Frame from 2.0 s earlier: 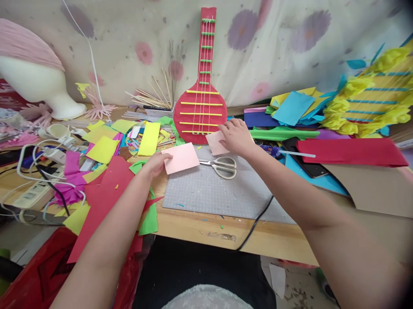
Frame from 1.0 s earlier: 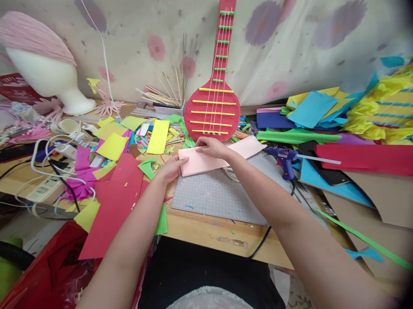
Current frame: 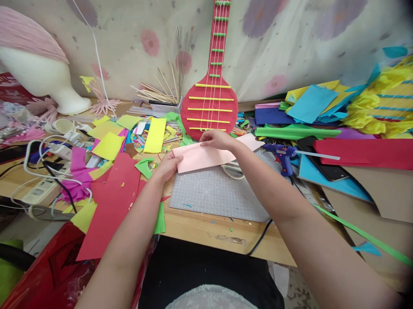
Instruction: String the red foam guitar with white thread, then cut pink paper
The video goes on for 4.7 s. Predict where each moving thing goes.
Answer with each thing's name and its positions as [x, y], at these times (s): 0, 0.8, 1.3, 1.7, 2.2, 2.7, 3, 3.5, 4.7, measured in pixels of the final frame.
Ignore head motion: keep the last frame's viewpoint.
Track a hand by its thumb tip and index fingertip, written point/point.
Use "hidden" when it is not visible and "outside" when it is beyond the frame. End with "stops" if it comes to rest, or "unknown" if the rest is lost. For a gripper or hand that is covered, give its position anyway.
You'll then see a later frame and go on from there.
white-handled scissors: [231, 170] [231, 170] [231, 170] [231, 170] [231, 170] [231, 170] [231, 170] [231, 170] [249, 169]
folded pink paper piece: [191, 159] [191, 158] [191, 158] [191, 158] [190, 158] [192, 160] [189, 162] [183, 162] [182, 165]
left hand: [187, 157]/[188, 149] [185, 157]/[187, 151] [184, 157]/[187, 149] [184, 157]/[187, 149] [183, 157]/[185, 150] [198, 151]/[194, 150] [196, 154]/[191, 154] [192, 156]/[189, 156] [190, 157]/[187, 156]
right hand: [202, 145]/[201, 145] [203, 145]/[201, 146] [203, 144]/[202, 145] [202, 144]/[201, 145] [203, 143]/[202, 145] [201, 144]/[202, 145] [203, 145]/[201, 146] [207, 145]/[203, 145] [243, 178]/[246, 178]

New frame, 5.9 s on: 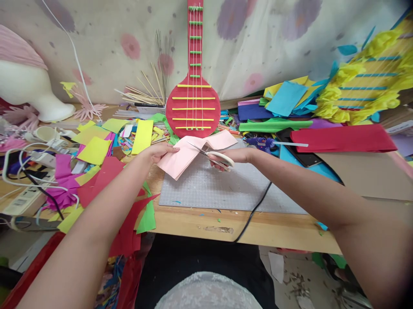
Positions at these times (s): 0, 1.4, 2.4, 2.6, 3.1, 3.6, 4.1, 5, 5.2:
white-handled scissors: [214, 157] [210, 156] [207, 153] [206, 152] [205, 153] [204, 151] [209, 167] stops
long pink paper strip: [210, 142] [209, 142] [210, 141] [210, 142] [211, 141] [212, 141] [209, 147] [300, 97] [276, 119]
folded pink paper piece: [177, 160] [176, 161] [177, 162] [178, 162] [178, 162] [179, 162] [160, 149] [175, 149] [180, 151]
left hand: [183, 152]/[180, 152] [181, 152]/[179, 153] [184, 153]/[182, 153] [184, 153]/[182, 153] [184, 152]/[182, 153] [187, 153]/[186, 153] [162, 142]/[160, 141] [171, 141]/[170, 140] [176, 143]/[175, 142]
right hand: [205, 157]/[212, 166] [204, 162]/[212, 164] [197, 158]/[207, 163] [197, 157]/[207, 162] [198, 160]/[207, 162] [196, 157]/[208, 162] [215, 173]/[217, 167] [327, 89]/[315, 81] [295, 92]/[308, 80]

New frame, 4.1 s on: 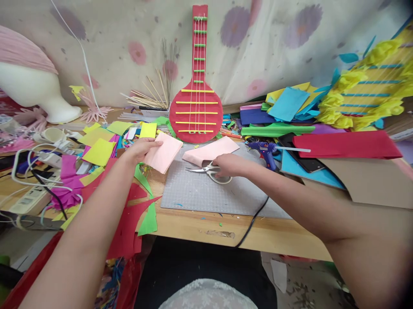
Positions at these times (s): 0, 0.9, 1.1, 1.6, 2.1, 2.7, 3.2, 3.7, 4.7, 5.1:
white-handled scissors: [212, 171] [212, 169] [212, 169] [212, 169] [212, 169] [212, 169] [212, 169] [212, 169] [214, 169] [232, 147]
long pink paper strip: [212, 150] [303, 103] [278, 124] [290, 117] stops
folded pink paper piece: [163, 152] [178, 152] [183, 154] [193, 139] [195, 143] [192, 149] [192, 150] [191, 151] [186, 155] [185, 155]
left hand: [166, 145]/[163, 143] [174, 144]/[173, 143] [179, 146]/[178, 145] [188, 137]/[188, 137] [193, 148]/[192, 147] [189, 145]/[190, 147] [187, 143]/[190, 147] [182, 147]/[188, 146] [185, 155]/[185, 155] [184, 154]/[183, 153]
right hand: [217, 176]/[219, 171] [330, 96]/[317, 88] [297, 97]/[310, 86] [194, 144]/[195, 140] [200, 148]/[200, 145] [197, 156]/[199, 153] [197, 152]/[203, 152] [195, 156]/[202, 155] [216, 175]/[217, 169] [227, 155]/[232, 150]

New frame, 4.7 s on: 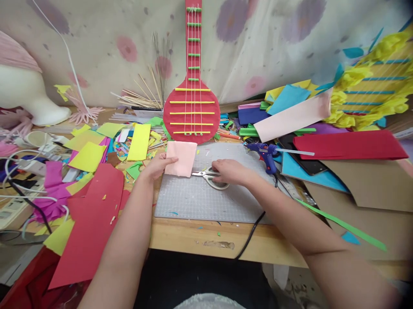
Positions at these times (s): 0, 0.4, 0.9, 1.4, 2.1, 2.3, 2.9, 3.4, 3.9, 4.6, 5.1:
white-handled scissors: [211, 176] [229, 152] [216, 156] [219, 157] [220, 157] [220, 157] [220, 158] [219, 157] [218, 156] [221, 150] [230, 155]
folded pink paper piece: [181, 159] [180, 159] [184, 160] [184, 162] [184, 164] [184, 164] [184, 165] [187, 166] [188, 166] [185, 159] [171, 141]
left hand: [180, 159]/[180, 159] [178, 159]/[178, 157] [182, 162]/[184, 160] [183, 162]/[186, 160] [183, 163]/[185, 162] [183, 163]/[185, 162] [183, 164]/[185, 163] [187, 166]/[189, 165] [187, 165]/[188, 164] [183, 159]/[185, 156] [169, 143]/[171, 136]
right hand: [214, 179]/[214, 173] [225, 159]/[229, 152] [209, 165]/[217, 156] [210, 165]/[217, 161] [212, 164]/[222, 165] [212, 164]/[222, 165] [213, 164]/[224, 166] [210, 163]/[220, 166] [208, 161]/[221, 163] [220, 155]/[227, 153] [233, 160]/[239, 155]

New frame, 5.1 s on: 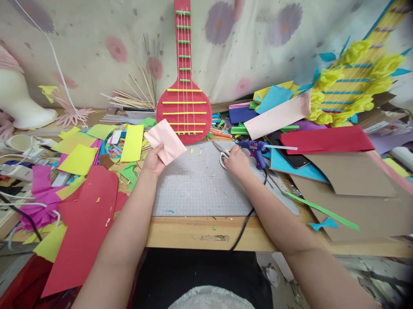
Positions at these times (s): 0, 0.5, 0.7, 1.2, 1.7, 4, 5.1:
white-handled scissors: [223, 154] [227, 162] [227, 162] [227, 162] [227, 162] [227, 162] [216, 149]
folded pink paper piece: [165, 142] [218, 147] [234, 141] [233, 142] [211, 153] [180, 152] [167, 151]
left hand: [163, 143]/[165, 137] [214, 143]/[214, 143] [219, 149]/[217, 142] [161, 157]/[159, 148] [183, 143]/[180, 139] [177, 155]/[175, 146] [165, 150]/[166, 147]
right hand: [226, 158]/[232, 153] [219, 149]/[218, 148] [235, 147]/[235, 146] [234, 148]/[236, 144] [213, 155]/[213, 152] [222, 133]/[234, 121] [215, 155]/[219, 150]

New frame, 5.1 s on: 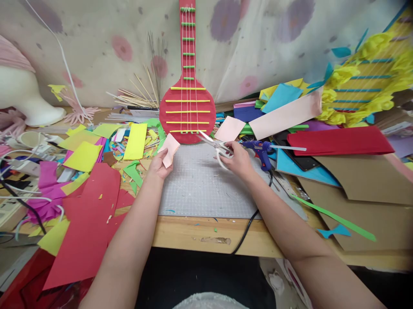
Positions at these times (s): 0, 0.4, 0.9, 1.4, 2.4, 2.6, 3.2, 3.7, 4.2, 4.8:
white-handled scissors: [219, 149] [214, 166] [215, 168] [216, 167] [222, 164] [222, 165] [223, 161] [223, 162] [225, 159] [221, 156]
folded pink paper piece: [170, 149] [169, 150] [170, 150] [171, 150] [178, 149] [177, 148] [184, 151] [183, 151] [187, 152] [188, 152]
left hand: [168, 149]/[169, 145] [168, 149]/[166, 143] [168, 149]/[166, 144] [169, 149]/[168, 143] [176, 149]/[175, 141] [176, 149]/[174, 141] [185, 150]/[182, 145] [183, 151]/[181, 143] [187, 152]/[185, 146] [188, 152]/[185, 145]
right hand: [218, 154]/[222, 149] [214, 151]/[204, 176] [212, 152]/[203, 179] [212, 154]/[205, 179] [212, 152]/[209, 171] [211, 154]/[210, 171] [212, 150]/[206, 171] [211, 154]/[208, 169] [211, 146]/[206, 167] [210, 141]/[207, 161]

